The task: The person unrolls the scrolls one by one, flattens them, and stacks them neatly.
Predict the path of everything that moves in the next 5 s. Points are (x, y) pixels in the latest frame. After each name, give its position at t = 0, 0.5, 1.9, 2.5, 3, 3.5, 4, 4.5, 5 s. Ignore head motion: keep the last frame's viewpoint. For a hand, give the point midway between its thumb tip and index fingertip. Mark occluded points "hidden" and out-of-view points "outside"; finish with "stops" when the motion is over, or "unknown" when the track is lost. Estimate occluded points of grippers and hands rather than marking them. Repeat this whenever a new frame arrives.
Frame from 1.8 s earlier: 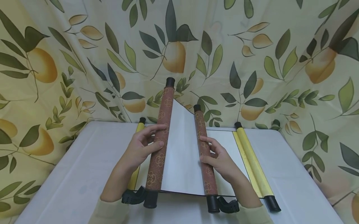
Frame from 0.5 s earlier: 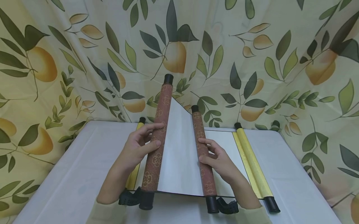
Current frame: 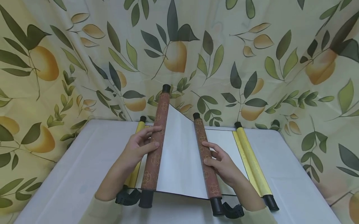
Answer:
left hand: (167, 136) (168, 137) (167, 138) (165, 138) (164, 137) (162, 136) (162, 136) (160, 135) (158, 134)

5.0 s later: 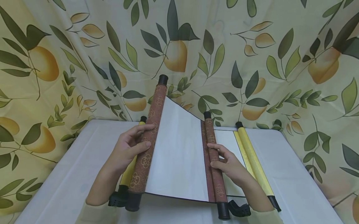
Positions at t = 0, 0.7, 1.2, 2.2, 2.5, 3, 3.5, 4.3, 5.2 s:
reddish-brown scroll with white paper: (180, 152) (179, 153) (178, 156) (178, 159) (177, 159) (176, 160) (176, 161) (175, 161) (171, 161)
left hand: (158, 135) (154, 137) (155, 145) (150, 152) (147, 151) (145, 152) (143, 153) (139, 152) (130, 149)
right hand: (215, 153) (218, 153) (220, 152) (225, 154) (225, 154) (227, 155) (228, 156) stops

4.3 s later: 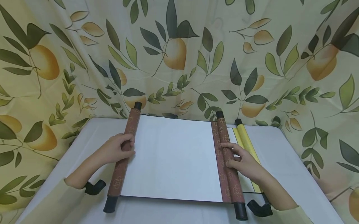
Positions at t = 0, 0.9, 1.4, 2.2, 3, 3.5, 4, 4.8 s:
reddish-brown scroll with white paper: (174, 158) (171, 158) (171, 158) (168, 159) (166, 162) (166, 161) (168, 160) (170, 155)
left hand: (139, 150) (130, 147) (130, 146) (125, 145) (119, 148) (119, 144) (116, 143) (122, 138)

